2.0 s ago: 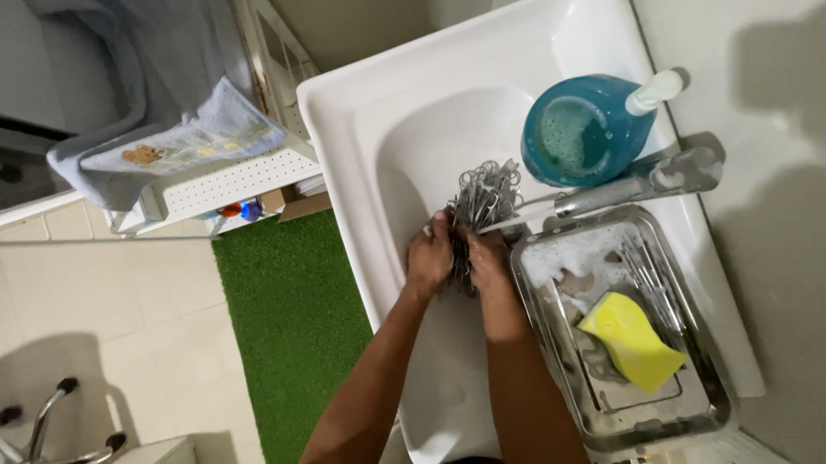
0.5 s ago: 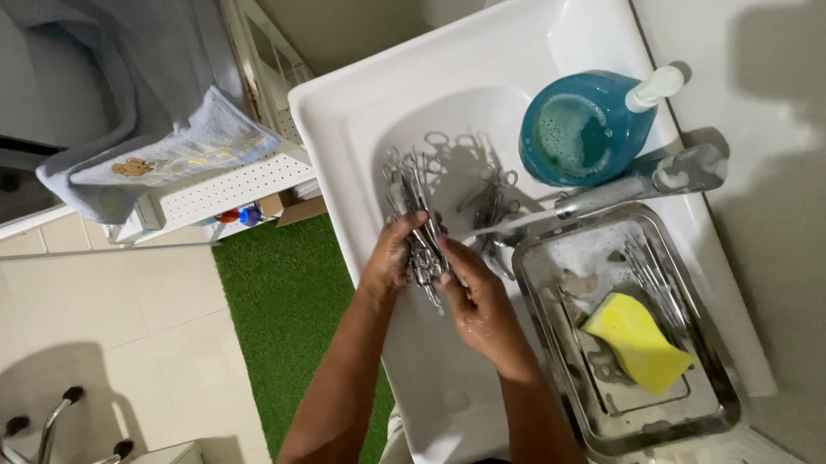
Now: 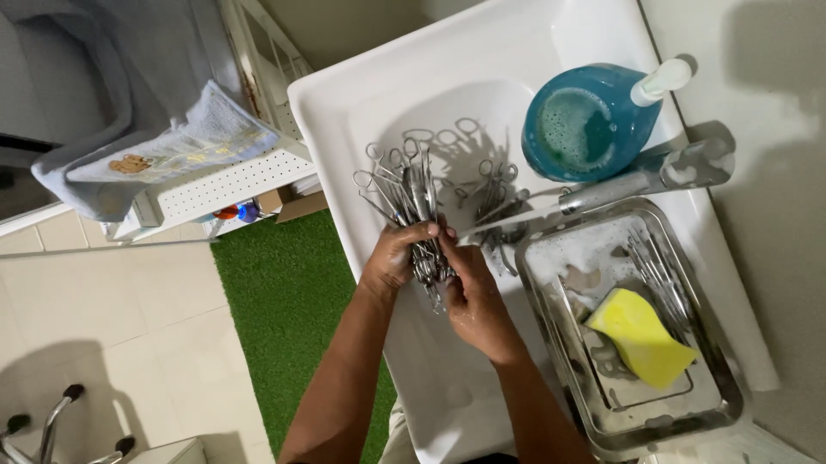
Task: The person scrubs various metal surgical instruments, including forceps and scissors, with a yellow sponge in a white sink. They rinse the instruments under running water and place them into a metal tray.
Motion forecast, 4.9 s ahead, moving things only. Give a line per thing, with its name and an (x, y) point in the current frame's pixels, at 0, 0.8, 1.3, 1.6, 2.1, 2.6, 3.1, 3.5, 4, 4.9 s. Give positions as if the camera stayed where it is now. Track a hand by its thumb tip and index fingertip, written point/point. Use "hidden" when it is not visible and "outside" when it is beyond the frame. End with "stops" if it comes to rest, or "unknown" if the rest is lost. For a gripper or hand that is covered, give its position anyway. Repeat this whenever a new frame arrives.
bunch of steel forceps and scissors: (416, 219) (415, 221) (415, 214) (424, 219) (445, 223) (449, 220) stops
small cluster of steel scissors: (493, 193) (493, 193) (463, 184) (466, 214) (469, 259) hidden hidden hidden hidden hidden
round metal drain stopper: hidden hidden (515, 222) (515, 222) (515, 222) (515, 222) (515, 237) (508, 234) (501, 214) (497, 217)
left hand: (437, 232)/(442, 220) (440, 224)/(439, 219) (436, 216)/(438, 211) (448, 219)/(447, 215) (471, 232)/(464, 229) (474, 234)/(456, 234) (474, 233)/(457, 230) (476, 234)/(459, 236) (474, 233)/(456, 237) (472, 237)/(463, 233)
right hand: (454, 282)/(443, 230) (468, 224)/(480, 211) (439, 219)/(447, 207) (455, 239)/(452, 219) (472, 244)/(471, 234) (492, 255)/(490, 242) (504, 248)/(521, 235) (501, 239)/(531, 221) (510, 216)/(498, 218) (501, 255)/(511, 238)

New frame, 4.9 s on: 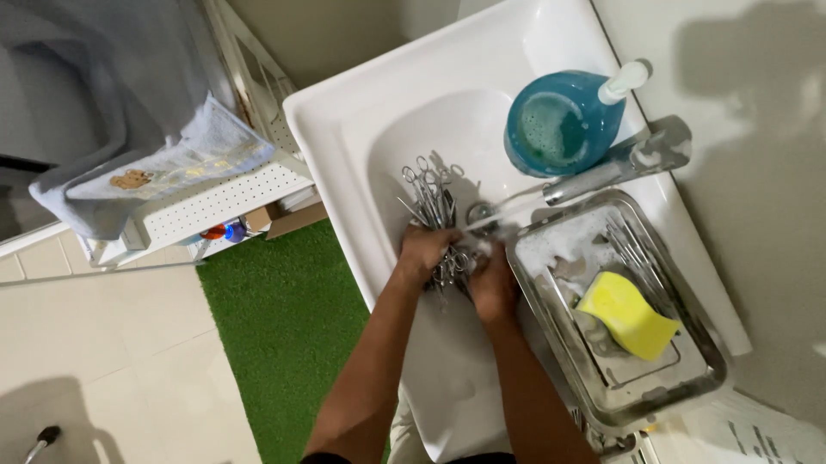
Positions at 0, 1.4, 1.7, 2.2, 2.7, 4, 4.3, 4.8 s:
bunch of steel forceps and scissors: (440, 222) (453, 212) (457, 199) (455, 201) (467, 224) stops
yellow and green sponge: (629, 314) (629, 314) (629, 314) (629, 314) (629, 314) (632, 354) (650, 355) (677, 294)
slim steel instrument: hidden hidden hidden hidden hidden hidden (602, 281) (546, 247)
chrome faucet lever: (658, 152) (658, 152) (658, 152) (658, 152) (646, 165) (688, 182) stops
left hand: (459, 237)/(450, 234) (457, 232)/(422, 200) (440, 211)/(423, 182) (480, 194)/(498, 192) (495, 223)/(500, 190) (595, 274)/(593, 270) (574, 288)/(588, 273) (543, 282)/(545, 257)
right hand: (487, 252)/(496, 235) (467, 202)/(467, 177) (476, 199)/(478, 178) (526, 197)/(519, 195) (647, 222)/(679, 170) (620, 381)/(639, 326) (637, 379)/(663, 329) (660, 310)/(659, 270)

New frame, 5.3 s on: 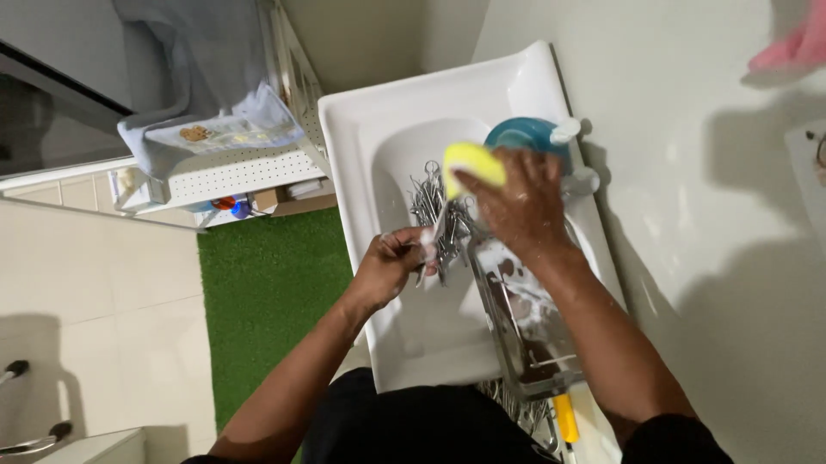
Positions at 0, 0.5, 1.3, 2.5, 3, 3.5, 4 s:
yellow and green sponge: (474, 169) (448, 204) (469, 157) (443, 169) (454, 153) (439, 215) (428, 181)
slim steel instrument: (434, 238) (424, 252) (428, 246) (427, 225) (436, 216) (441, 181) (437, 156)
left hand: (433, 248)/(441, 236) (428, 249)/(438, 237) (422, 274)/(433, 262) (424, 230)/(433, 214) (427, 231)/(437, 211) (427, 228)/(439, 211) (433, 212)/(442, 195)
right hand: (485, 193)/(456, 173) (463, 224)/(431, 212) (490, 192)/(454, 166) (472, 201)/(448, 139) (478, 190)/(459, 122) (461, 241)/(433, 199) (454, 219)/(439, 159)

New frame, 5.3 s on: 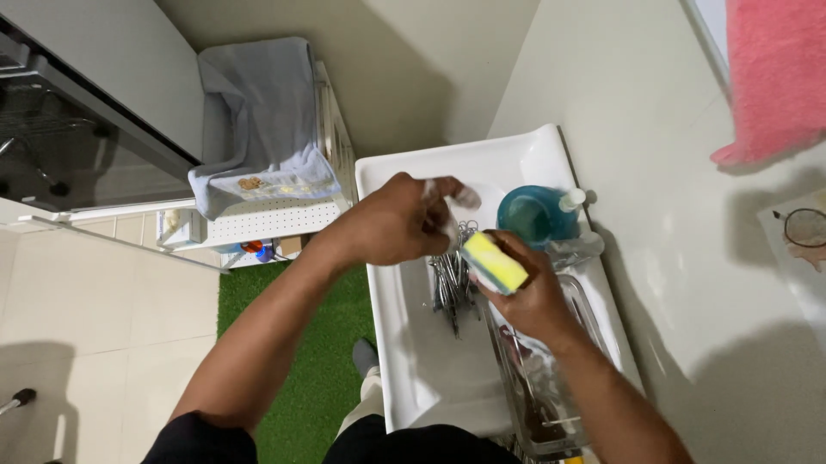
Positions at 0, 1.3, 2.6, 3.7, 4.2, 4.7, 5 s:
yellow and green sponge: (493, 262) (469, 338) (460, 305) (481, 261) (560, 247) (524, 278) (522, 273)
slim steel instrument: (452, 229) (460, 276) (464, 267) (460, 285) (484, 284) (484, 295) (479, 291)
left hand: (443, 242)/(468, 201) (447, 329)/(457, 305) (446, 321)/(453, 311) (449, 315)/(453, 301) (449, 310)/(466, 310) (460, 333)/(475, 319) (452, 317)/(472, 315)
right hand: (468, 278)/(474, 238) (479, 371)/(459, 340) (476, 328)/(450, 312) (495, 280)/(469, 265) (565, 255)/(574, 196) (506, 287)/(503, 248) (497, 276)/(505, 244)

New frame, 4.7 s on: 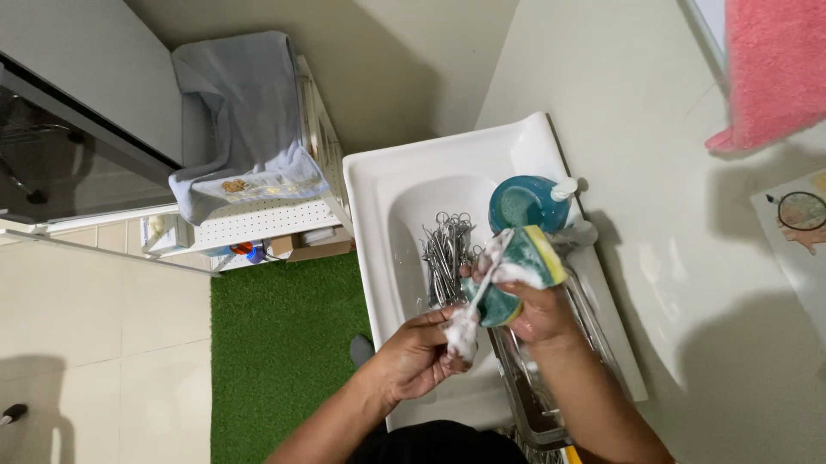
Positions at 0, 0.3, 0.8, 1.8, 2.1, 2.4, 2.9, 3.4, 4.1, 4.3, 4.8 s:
yellow and green sponge: (519, 272) (517, 266) (507, 276) (489, 238) (471, 293) (514, 211) (502, 303) (467, 319) (493, 278) (467, 303) (461, 306)
slim steel instrument: (480, 291) (475, 287) (457, 262) (460, 288) (464, 278) (467, 278) (453, 265) (451, 247) (448, 265) (468, 271) (462, 271)
left hand: (458, 330)/(472, 315) (449, 314)/(469, 311) (443, 314)/(446, 296) (449, 322)/(452, 310) (447, 320)/(453, 312) (447, 322)/(449, 312) (408, 281)/(417, 278) (447, 274)/(447, 264) (440, 310)/(449, 292) (449, 332)/(458, 323) (442, 323)/(451, 311)
right hand: (501, 282)/(497, 243) (492, 271)/(498, 238) (500, 296)/(509, 240) (500, 261)/(485, 214) (486, 323)/(464, 280) (521, 237)/(516, 186) (512, 333)/(494, 267) (467, 359)/(469, 282) (490, 314)/(489, 246) (481, 338)/(456, 301) (476, 336)/(450, 311)

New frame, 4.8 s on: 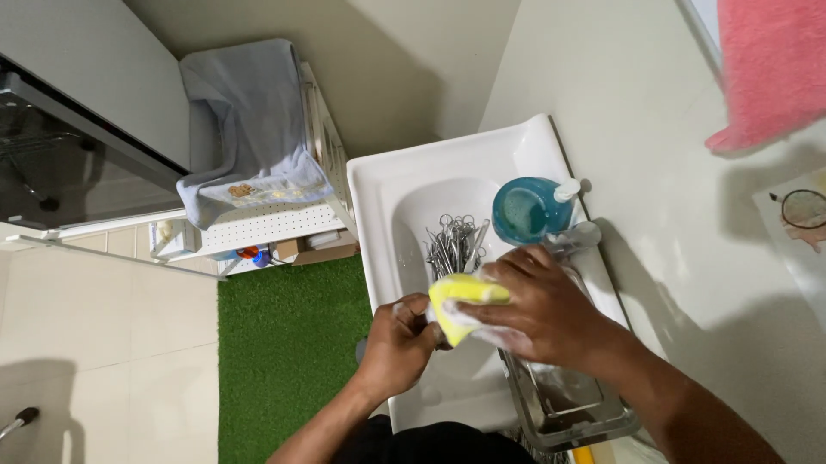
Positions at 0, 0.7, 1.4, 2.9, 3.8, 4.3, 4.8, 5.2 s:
yellow and green sponge: (465, 304) (483, 256) (588, 308) (486, 330) (468, 288) (484, 259) (464, 323) (516, 263)
slim steel instrument: (466, 271) (453, 302) (422, 280) hidden hidden hidden hidden hidden
slim steel instrument: hidden hidden hidden (476, 300) (461, 290) (460, 305) (466, 278) (457, 281)
left hand: (447, 322)/(455, 311) (442, 329)/(451, 308) (432, 291)/(424, 290) (461, 327)/(477, 320) (442, 321)/(463, 308) (443, 332)/(460, 308) (446, 320)/(456, 308) (445, 318)/(451, 301)
right hand: (480, 334)/(454, 309) (491, 277)/(470, 252) (583, 318)/(587, 295) (491, 367)/(476, 320) (492, 319)/(466, 278) (508, 286)/(487, 243) (472, 363)/(453, 309) (516, 298)/(513, 256)

